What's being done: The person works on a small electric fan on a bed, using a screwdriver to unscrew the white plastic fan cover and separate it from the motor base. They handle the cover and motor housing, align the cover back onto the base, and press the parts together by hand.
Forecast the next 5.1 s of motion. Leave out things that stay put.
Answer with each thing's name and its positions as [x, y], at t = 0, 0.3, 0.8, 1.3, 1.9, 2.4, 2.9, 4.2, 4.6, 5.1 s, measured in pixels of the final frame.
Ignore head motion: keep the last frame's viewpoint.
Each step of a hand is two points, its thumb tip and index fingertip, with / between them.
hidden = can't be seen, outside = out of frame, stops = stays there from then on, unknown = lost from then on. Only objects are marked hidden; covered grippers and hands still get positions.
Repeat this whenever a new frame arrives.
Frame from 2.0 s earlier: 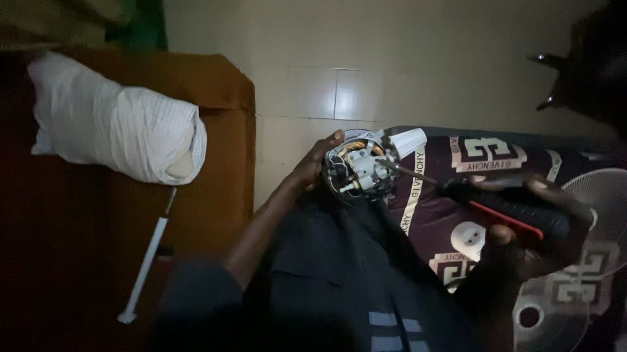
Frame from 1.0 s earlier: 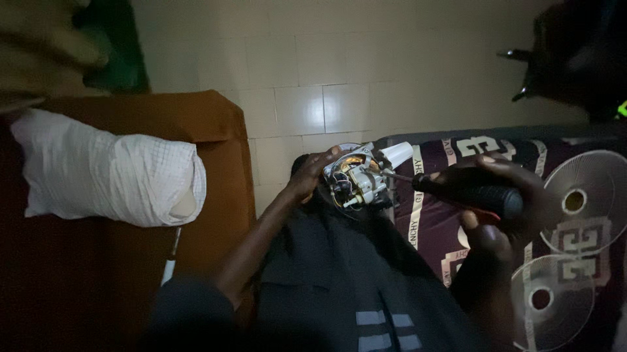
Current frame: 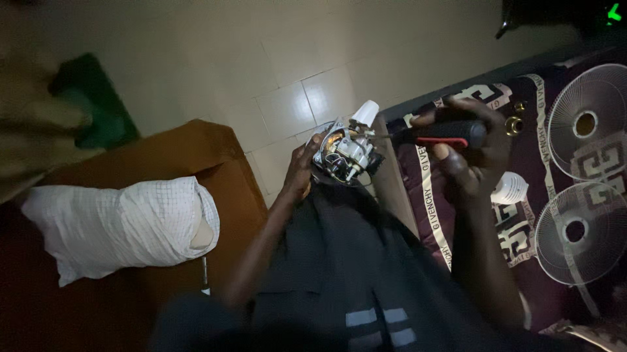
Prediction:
fan motor assembly with white neck: [345, 152] [340, 144] [340, 140] [338, 141] [334, 142] [334, 144] [333, 144] [328, 156] [323, 167] [353, 168]
red and black screwdriver: [423, 135] [409, 131] [393, 121] [390, 123] [392, 124] [393, 123] [391, 128] [477, 185] [375, 200] [411, 213]
left hand: [315, 139]/[329, 135] [313, 136]/[324, 125] [312, 136]/[320, 126] [310, 138]/[319, 134] [307, 139]/[316, 132] [310, 141]/[318, 140] [310, 141]/[318, 138] [298, 145]/[317, 145] [292, 148]/[317, 154] [324, 141]/[351, 155]
right hand: [438, 146]/[452, 104] [425, 139]/[438, 97] [404, 128]/[416, 93] [400, 131]/[414, 100] [406, 120]/[420, 101] [410, 114]/[424, 102] [405, 120]/[420, 110] [500, 168]/[500, 155] [353, 194]/[366, 177] [389, 200]/[402, 184]

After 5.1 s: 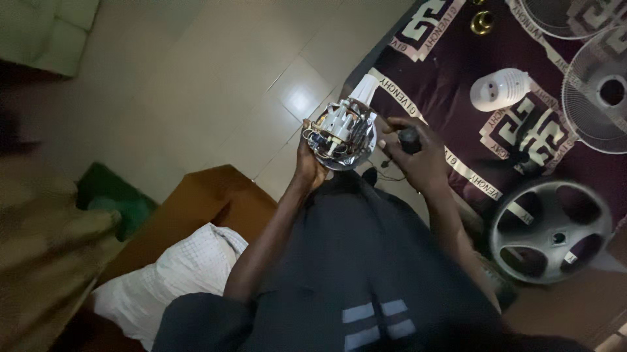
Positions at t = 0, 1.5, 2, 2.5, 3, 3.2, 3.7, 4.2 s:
fan motor assembly with white neck: [343, 133] [437, 108] [444, 102] [442, 97] [441, 91] [440, 90] [443, 93] [450, 99]
red and black screwdriver: [406, 142] [467, 121] [476, 107] [471, 107] [484, 113] [477, 120] [486, 113] [486, 113]
white vented plastic motor cover: [500, 90] [500, 90] [500, 90] [500, 90] [500, 90] [500, 90] [510, 86] [518, 86]
left hand: [303, 122]/[336, 122] [432, 98]/[427, 82] [438, 97]/[427, 86] [442, 118]/[438, 84] [445, 108]/[429, 80] [448, 103]/[427, 80] [452, 108]/[431, 81] [459, 115]/[432, 87]
right hand: [383, 142]/[388, 120] [451, 119]/[452, 107] [454, 104]/[453, 96] [448, 106]/[447, 103] [461, 111]/[470, 106] [465, 123]/[475, 117] [474, 115]/[528, 86] [492, 119]/[553, 94]

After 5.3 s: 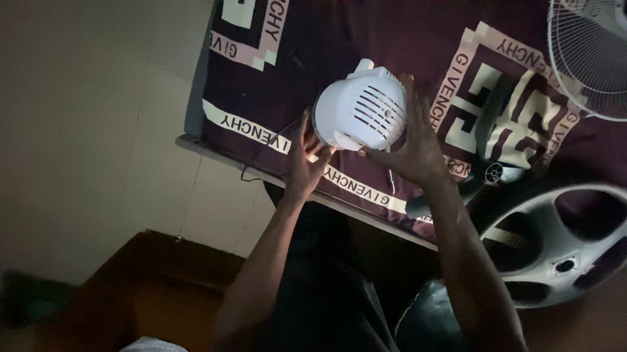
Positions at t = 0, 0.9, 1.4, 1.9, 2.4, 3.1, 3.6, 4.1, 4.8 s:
fan motor assembly with white neck: [338, 119] [329, 126] [336, 119] [330, 111] hidden hidden hidden [355, 106] [347, 95]
white vented plastic motor cover: [361, 111] [326, 121] [334, 113] [327, 101] [329, 80] [331, 88] [333, 86] [352, 88] [343, 82]
left hand: [337, 145]/[308, 107] [313, 140]/[312, 129] [301, 123]/[313, 109] [335, 143]/[293, 95] [335, 126]/[301, 78] [347, 128]/[298, 83] [353, 123]/[300, 74] [358, 132]/[312, 82] [354, 119]/[308, 73]
right hand: [360, 161]/[409, 76] [316, 168]/[349, 107] [321, 163]/[362, 95] [325, 144]/[358, 85] [338, 118]/[355, 56] [367, 98]/[338, 95] [365, 95]/[369, 65] [378, 124]/[360, 57] [374, 73]/[384, 36]

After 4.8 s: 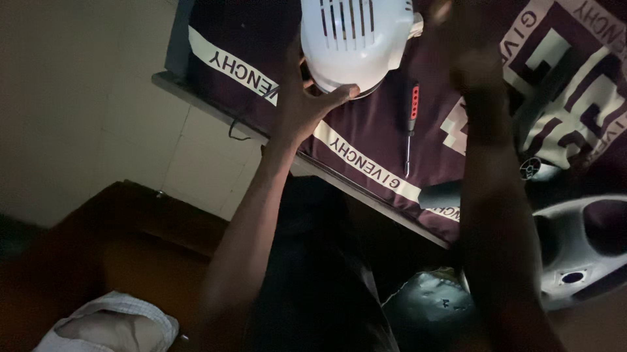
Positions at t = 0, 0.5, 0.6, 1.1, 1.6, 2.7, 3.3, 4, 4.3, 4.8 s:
fan motor assembly with white neck: [359, 61] [363, 61] [363, 59] [361, 62] [359, 64] [375, 44] [375, 41] [367, 49] [373, 47] [375, 55]
white vented plastic motor cover: [356, 41] [364, 35] [364, 34] [367, 26] [361, 34] [377, 19] [376, 23] [368, 27] [377, 28] [379, 39]
left hand: [363, 95]/[310, 21] [350, 93]/[315, 7] [348, 90]/[315, 9] [348, 88]/[307, 14] [326, 93]/[303, 51] [365, 53]/outside [364, 51]/outside [354, 66]/[327, 1] [368, 73]/[336, 3] [368, 87]/[339, 19]
right hand: [402, 33]/outside [399, 58]/[409, 51] [398, 64]/[406, 66] [379, 66]/outside [354, 77]/outside [377, 68]/outside [374, 61]/outside [367, 68]/outside [377, 73]/outside [375, 88]/outside

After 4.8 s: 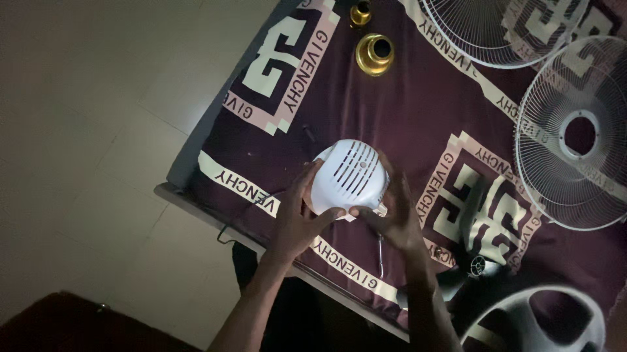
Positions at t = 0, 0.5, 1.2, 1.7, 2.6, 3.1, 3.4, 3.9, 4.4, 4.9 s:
fan motor assembly with white neck: [347, 189] [340, 192] [327, 209] [334, 198] [346, 191] [349, 190] [348, 190] [347, 187] [350, 185] [351, 182]
red and black screwdriver: [380, 240] [380, 240] [380, 240] [378, 235] [436, 121] [428, 116] [434, 119] [426, 111] [406, 98] [416, 95]
white vented plastic motor cover: [349, 178] [339, 181] [324, 206] [332, 187] [348, 179] [350, 177] [350, 179] [350, 175] [352, 173] [352, 170]
left hand: [343, 211]/[319, 163] [327, 216]/[309, 165] [330, 252]/[297, 186] [340, 224]/[301, 165] [365, 210]/[329, 149] [365, 210]/[326, 147] [363, 213]/[323, 150] [363, 210]/[322, 148] [365, 208]/[325, 147] [365, 198]/[337, 144]
right hand: [348, 211]/[380, 154] [338, 219]/[373, 163] [338, 246]/[355, 203] [371, 234]/[381, 218] [426, 126]/[447, 113] [412, 127]/[427, 114] [428, 123]/[449, 104] [410, 115]/[428, 111] [393, 103]/[414, 89] [406, 93]/[423, 60]

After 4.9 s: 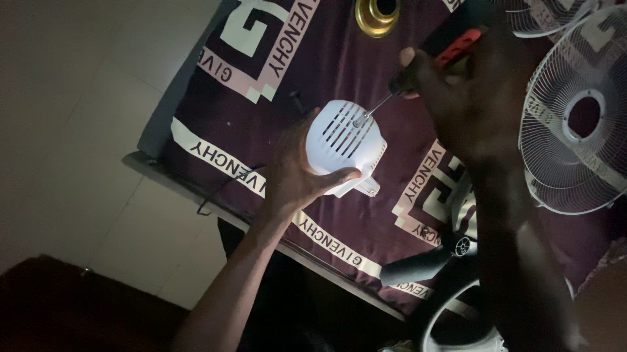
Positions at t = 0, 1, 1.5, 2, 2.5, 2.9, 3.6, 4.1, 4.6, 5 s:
fan motor assembly with white neck: [343, 158] [340, 158] [342, 160] [342, 160] [341, 158] [339, 160] [327, 161] [317, 164] [317, 164] [332, 160]
red and black screwdriver: [426, 64] [428, 49] [433, 55] [437, 53] [428, 44] [428, 50] [406, 57] [360, 52] [392, 100] [425, 82]
white vented plastic motor cover: [345, 146] [346, 142] [348, 145] [347, 147] [343, 145] [343, 148] [327, 148] [317, 151] [323, 154] [338, 149]
left hand: [357, 178]/[330, 116] [342, 185]/[304, 124] [343, 189]/[308, 127] [343, 191]/[309, 129] [338, 189]/[301, 126] [337, 203]/[294, 139] [322, 202]/[285, 140] [306, 200]/[276, 136] [308, 202]/[288, 131] [324, 199]/[298, 133]
right hand: [415, 61]/[440, 20] [432, 19]/[456, 4] [460, 10]/[459, 12] [443, 21]/[455, 25] outside [443, 22]/[438, 11] [401, 33]/[425, 11] [329, 46]/[377, 38] [411, 98]/[407, 69] [429, 42]/[468, 35]

